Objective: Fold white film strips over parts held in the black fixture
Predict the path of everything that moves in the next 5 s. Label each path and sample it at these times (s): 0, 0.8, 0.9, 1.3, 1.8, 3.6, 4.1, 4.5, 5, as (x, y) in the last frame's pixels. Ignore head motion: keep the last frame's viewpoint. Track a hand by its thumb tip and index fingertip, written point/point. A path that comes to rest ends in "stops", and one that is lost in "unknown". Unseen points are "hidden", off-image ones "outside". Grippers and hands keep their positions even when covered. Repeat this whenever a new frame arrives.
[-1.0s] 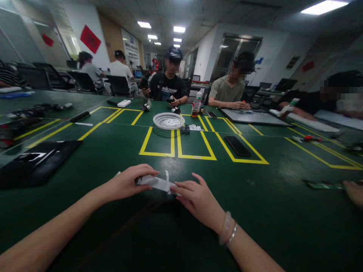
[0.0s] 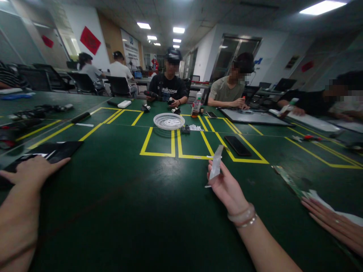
black rectangular base plate: (36, 162) (159, 174) (164, 177) (166, 181) (163, 179) (69, 152) (66, 155) stops
white flat film strip: (217, 157) (217, 156) (217, 156) (209, 140) (156, 188) (70, 161) (77, 160) (109, 171) (155, 187)
left hand: (73, 159)/(61, 171) (156, 194)/(161, 168) (159, 198)/(165, 172) (161, 204)/(168, 177) (160, 196)/(162, 191) (89, 157)/(84, 158) (89, 159)/(78, 166) unknown
right hand: (218, 162)/(216, 159) (217, 162)/(216, 157) (216, 162)/(216, 155) (205, 166)/(203, 156) (184, 196)/(175, 188) (194, 180)/(187, 173) (194, 181)/(187, 174) (193, 181)/(186, 174) (179, 202)/(168, 189)

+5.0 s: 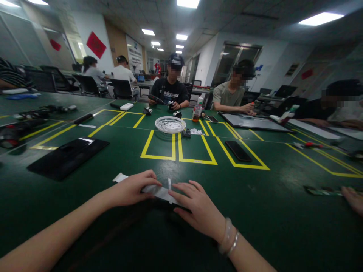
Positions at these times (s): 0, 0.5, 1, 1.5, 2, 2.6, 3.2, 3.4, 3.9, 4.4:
black rectangular base plate: (70, 157) (70, 157) (69, 155) (108, 150) (167, 185) (165, 184) (164, 184) (164, 184) (161, 180) (108, 149)
white flat film strip: (154, 190) (160, 180) (207, 148) (215, 164) (216, 164) (161, 191) (159, 191) (159, 191) (154, 188) (105, 157)
left hand: (151, 194)/(161, 187) (148, 181)/(152, 165) (88, 158)/(75, 158) (119, 157)/(111, 144) (163, 209)/(169, 181) (156, 189)/(163, 185) (158, 200)/(159, 197) (159, 205)/(166, 191) (159, 202)/(166, 178) (120, 158)/(113, 150)
right hand: (178, 207)/(168, 193) (186, 192)/(180, 182) (214, 168)/(209, 165) (217, 172)/(214, 166) (217, 166)/(217, 161) (187, 196)/(175, 191) (182, 200)/(175, 195) (182, 201)/(176, 195) (191, 187)/(184, 179) (192, 187)/(185, 180)

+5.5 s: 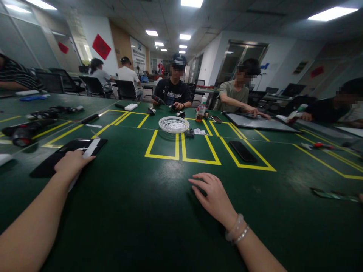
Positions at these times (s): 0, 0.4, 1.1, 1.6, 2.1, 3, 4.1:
black rectangular base plate: (70, 156) (70, 156) (70, 156) (71, 157) (94, 150) (170, 182) (58, 159)
white flat film strip: (84, 159) (104, 150) (165, 185) (218, 153) (221, 164) (184, 142) (162, 190)
left hand: (95, 154)/(84, 158) (110, 151)/(110, 145) (157, 189)/(163, 177) (100, 155)/(80, 157) (111, 154)/(98, 143) (163, 202)/(167, 186) (163, 209)/(170, 182)
right hand: (195, 187)/(189, 181) (195, 188)/(187, 180) (185, 198)/(177, 187) (221, 164)/(217, 163) (224, 168)/(220, 165) (200, 180)/(192, 170) (184, 201)/(179, 194)

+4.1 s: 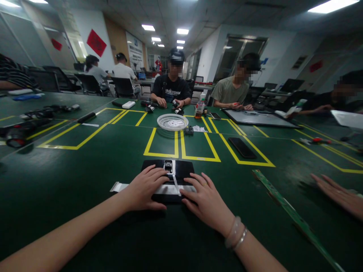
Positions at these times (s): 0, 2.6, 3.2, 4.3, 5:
white flat film strip: (162, 189) (69, 160) (145, 161) (218, 149) (220, 160)
left hand: (163, 208)/(170, 180) (84, 158)/(76, 164) (139, 165)/(144, 155) unknown
right hand: (185, 199)/(179, 192) (203, 178)/(198, 169) (193, 188)/(187, 181) (223, 162)/(218, 161) (223, 165)/(220, 161)

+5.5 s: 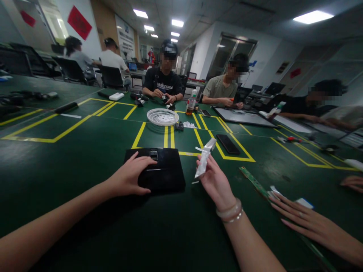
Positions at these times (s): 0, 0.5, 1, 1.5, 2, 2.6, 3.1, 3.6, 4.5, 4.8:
black rectangular base plate: (154, 170) (159, 173) (156, 173) (156, 173) (158, 173) (105, 142) (31, 152) stops
white flat film strip: (205, 155) (200, 134) (153, 179) (151, 180) (151, 180) (101, 151) (49, 150) (81, 158) (156, 178) (159, 154)
left hand: (149, 189)/(157, 163) (153, 193)/(161, 165) (96, 145)/(111, 129) (142, 170)/(148, 162) (155, 194)/(161, 166) (115, 152)/(108, 140) (70, 147)/(43, 147) unknown
right hand: (206, 158)/(206, 151) (196, 163)/(194, 154) (180, 184)/(167, 180) (175, 187)/(168, 182) (182, 177)/(176, 168) (189, 172)/(184, 163) (189, 172)/(184, 164) (189, 172)/(184, 164) (177, 188)/(177, 187) (187, 172)/(187, 167)

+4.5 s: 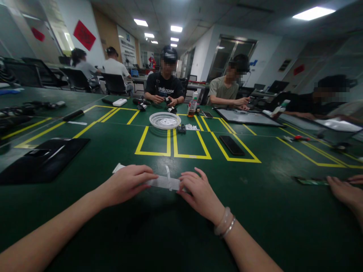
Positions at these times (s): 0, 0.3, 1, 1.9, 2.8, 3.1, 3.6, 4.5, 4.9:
black rectangular base plate: (45, 159) (45, 159) (64, 151) (163, 183) (162, 181) (162, 181) (144, 169) (35, 155) (31, 162)
white flat film strip: (160, 181) (162, 158) (204, 157) (196, 138) (153, 188) (153, 188) (134, 177) (49, 156) (60, 155)
left hand: (148, 183)/(158, 177) (122, 159)/(123, 145) (86, 151)/(75, 144) (157, 205)/(166, 176) (157, 201)/(163, 184) (159, 206)/(166, 174) (145, 187)/(149, 164) (74, 151)/(43, 152) unknown
right hand: (181, 191)/(181, 191) (190, 175)/(191, 170) (209, 161)/(205, 160) (195, 169)/(193, 159) (178, 196)/(171, 189) (177, 194)/(170, 187) (185, 183)/(178, 175) stops

